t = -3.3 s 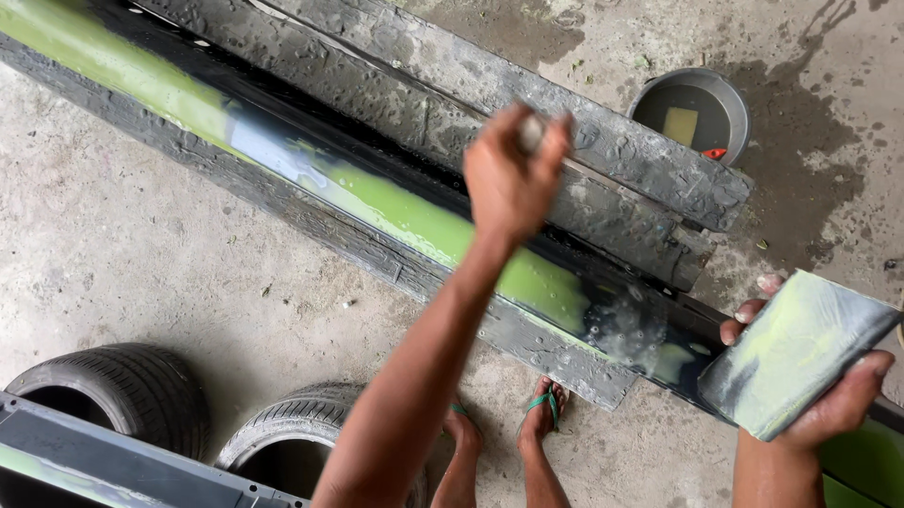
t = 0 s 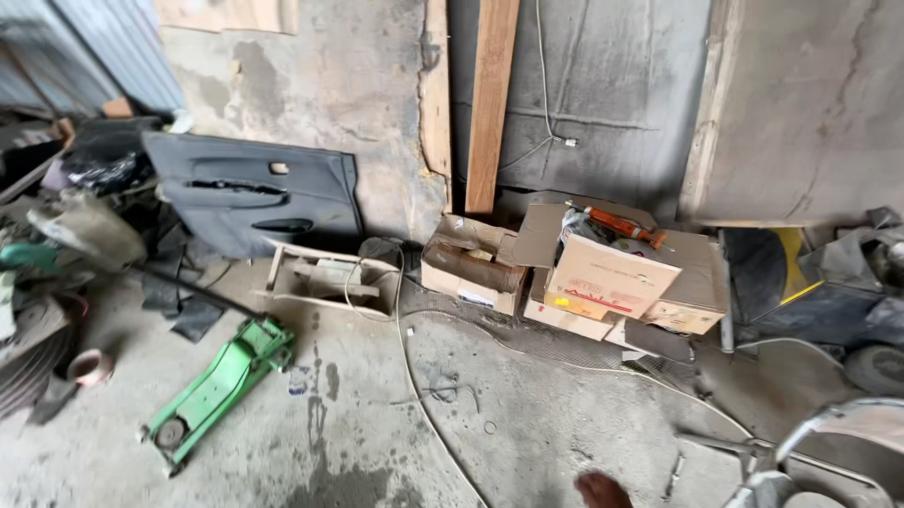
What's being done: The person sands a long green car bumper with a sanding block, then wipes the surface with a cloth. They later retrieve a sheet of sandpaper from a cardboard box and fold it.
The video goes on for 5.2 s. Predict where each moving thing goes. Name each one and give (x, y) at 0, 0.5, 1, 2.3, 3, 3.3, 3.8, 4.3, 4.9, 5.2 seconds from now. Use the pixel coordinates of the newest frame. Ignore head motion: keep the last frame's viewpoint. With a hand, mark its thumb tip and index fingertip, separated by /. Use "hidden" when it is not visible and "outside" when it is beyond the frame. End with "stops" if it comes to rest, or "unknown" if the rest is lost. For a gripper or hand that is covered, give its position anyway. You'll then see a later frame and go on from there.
worn taped cardboard box: (475, 264) (475, 264) (496, 215) (474, 237) (474, 237) (476, 240) (478, 257) stops
right hand: (568, 456)/(576, 475) (522, 304)/(531, 304) (492, 225)/(503, 220) (487, 249)/(489, 249) (486, 249)/(489, 251) (491, 249)/(506, 249) (514, 267)/(524, 276) (516, 259)/(518, 257) (514, 254)/(517, 257) (517, 237)/(517, 243)

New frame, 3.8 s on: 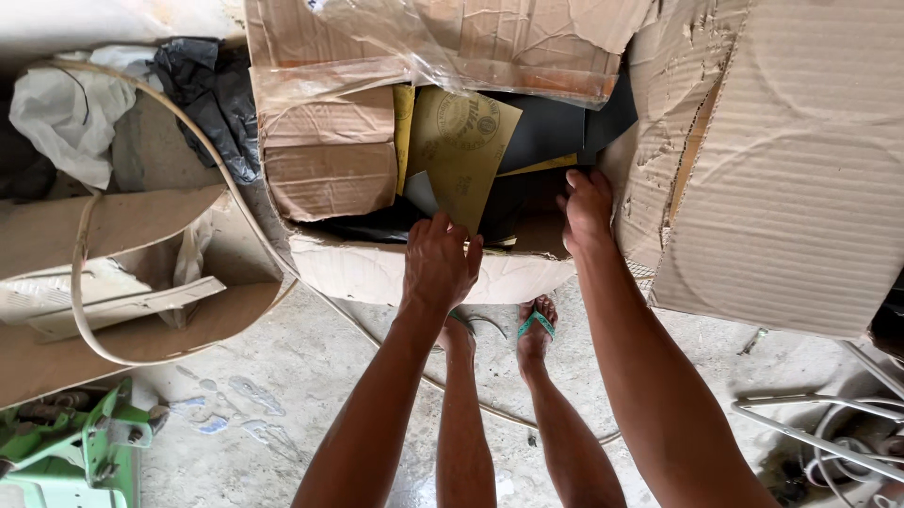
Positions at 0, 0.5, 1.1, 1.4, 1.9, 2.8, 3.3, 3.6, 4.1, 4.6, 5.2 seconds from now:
yellow-backed sandpaper sheet: hidden hidden hidden (603, 123) (548, 135) (483, 281) outside outside hidden hidden hidden
bunch of loose sandpaper sheets: (473, 141) (466, 134) (471, 137) (459, 130) (511, 75) (514, 108) (450, 158) stops
left hand: (482, 250)/(465, 252) (547, 182)/(541, 131) (533, 193)/(530, 107) (508, 126)/(530, 103) (489, 81)/(505, 57) (527, 168)/(514, 111) (468, 385)/(456, 290) outside outside unknown
right hand: (568, 177)/(588, 177) (580, 170)/(584, 157) (573, 149)/(577, 149) (603, 128)/(597, 135) (570, 154)/(575, 159) (548, 413)/(543, 383) outside outside unknown

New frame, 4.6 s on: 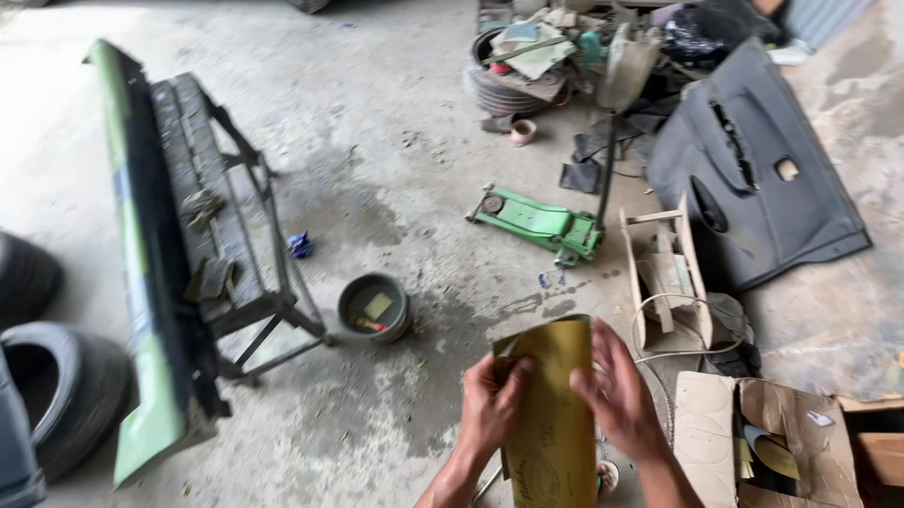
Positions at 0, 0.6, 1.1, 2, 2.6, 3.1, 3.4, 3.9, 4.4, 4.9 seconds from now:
yellow-backed sandpaper sheet: (548, 409) (483, 443) (495, 450) (480, 398) (441, 435) (399, 491) outside (367, 492) (329, 491) (279, 484)
left hand: (529, 368)/(536, 364) (425, 383)/(450, 382) (439, 380)/(461, 390) (425, 385)/(435, 388) (429, 434)/(413, 432) (398, 454)/(374, 472) (374, 488)/(358, 502) (260, 496)/(261, 505) (268, 484)/(268, 486) (268, 495)/outside
right hand: (577, 387)/(582, 336) (496, 402)/(512, 365) (500, 408)/(520, 372) (526, 375)/(530, 375) (461, 402)/(464, 400) (408, 453)/(418, 458) (391, 494)/(401, 486) (478, 449)/(491, 452) (368, 450)/(376, 443) (292, 473)/(316, 480)

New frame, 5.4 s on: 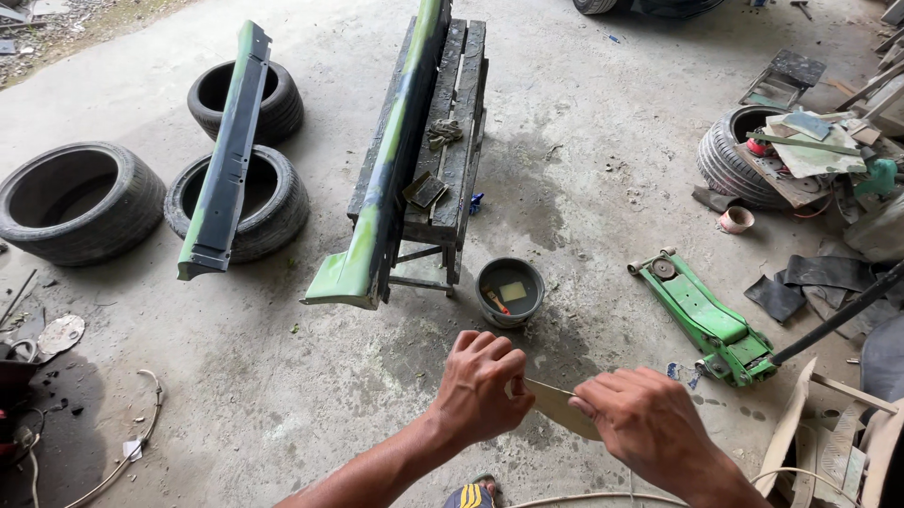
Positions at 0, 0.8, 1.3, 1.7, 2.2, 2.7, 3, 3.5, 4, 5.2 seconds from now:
yellow-backed sandpaper sheet: (558, 408) (600, 433) (582, 446) (536, 411) (562, 430) (611, 423) (669, 434) (585, 434) hidden (634, 385)
left hand: (519, 394)/(511, 393) (585, 425)/(566, 433) (565, 434)/(543, 443) (500, 405)/(490, 415) (537, 425)/(541, 423) (456, 382)/(459, 388) (573, 441)/(557, 430) (550, 440)/(524, 438) (543, 448)/(520, 446) (574, 388)/(579, 384)
right hand: (577, 410)/(589, 415) (604, 424)/(598, 420) (627, 436)/(629, 440) (691, 439)/(696, 448) (560, 426)/(570, 441) (624, 434)/(632, 441) (577, 433)/(589, 440) (667, 446)/(668, 421) (635, 480)/(639, 487) (699, 395)/(719, 368)

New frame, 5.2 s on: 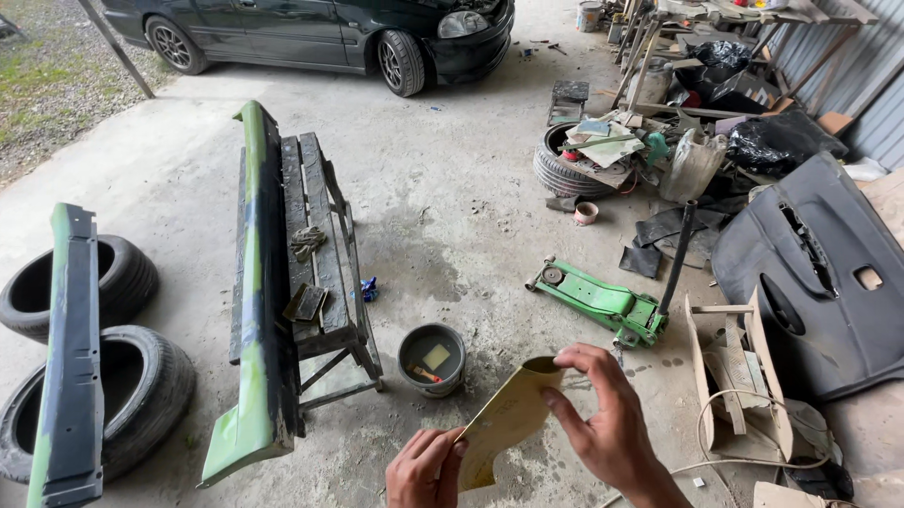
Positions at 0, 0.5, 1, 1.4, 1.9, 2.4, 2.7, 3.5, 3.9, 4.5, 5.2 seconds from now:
yellow-backed sandpaper sheet: (506, 419) (532, 468) (517, 497) (522, 496) outside outside outside outside outside outside outside
left hand: (462, 448)/(469, 441) (504, 469)/(489, 416) (517, 449)/(514, 455) (511, 442)/(516, 448) (467, 490)/(469, 496) outside outside outside outside outside outside
right hand: (549, 403)/(557, 370) (515, 443)/(508, 430) (525, 450)/(524, 453) (529, 440)/(533, 449) outside outside outside outside outside outside outside

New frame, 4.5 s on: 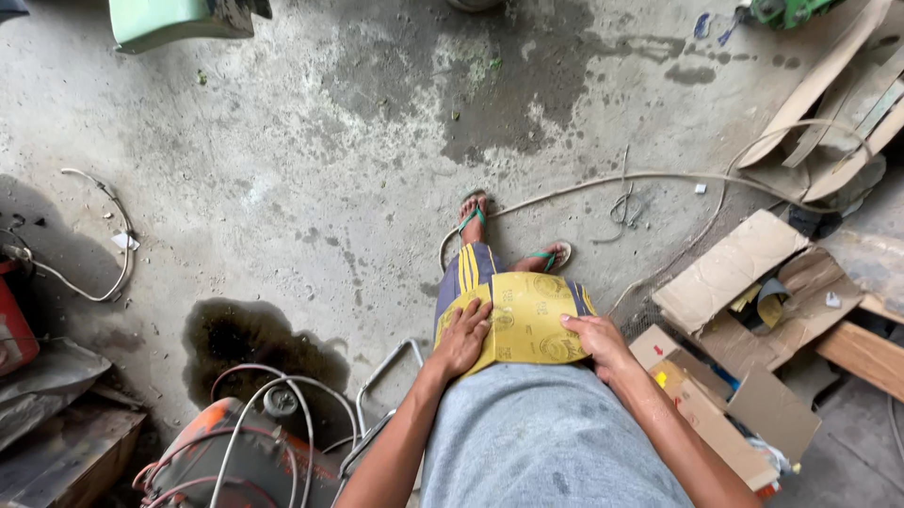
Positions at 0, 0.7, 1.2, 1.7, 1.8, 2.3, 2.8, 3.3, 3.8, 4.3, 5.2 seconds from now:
yellow-backed sandpaper sheet: (520, 322) (481, 320) (597, 333) (726, 346) (726, 346) (640, 330) (588, 341) (683, 283) outside outside (902, 397)
torn yellow sandpaper piece: hidden (619, 282) (657, 331) (765, 311) (768, 316) (768, 316) (768, 316) (768, 316) hidden hidden hidden
left hand: (487, 327)/(492, 309) (488, 304)/(491, 291) (608, 231)/(596, 226) unknown
right hand: (560, 324)/(560, 330) (661, 305)/(652, 319) (741, 374)/(738, 369) (858, 352)/(855, 368) (865, 318)/(853, 316) (653, 324)/(629, 309) (639, 268)/(623, 246) (716, 298)/(716, 266) outside outside outside

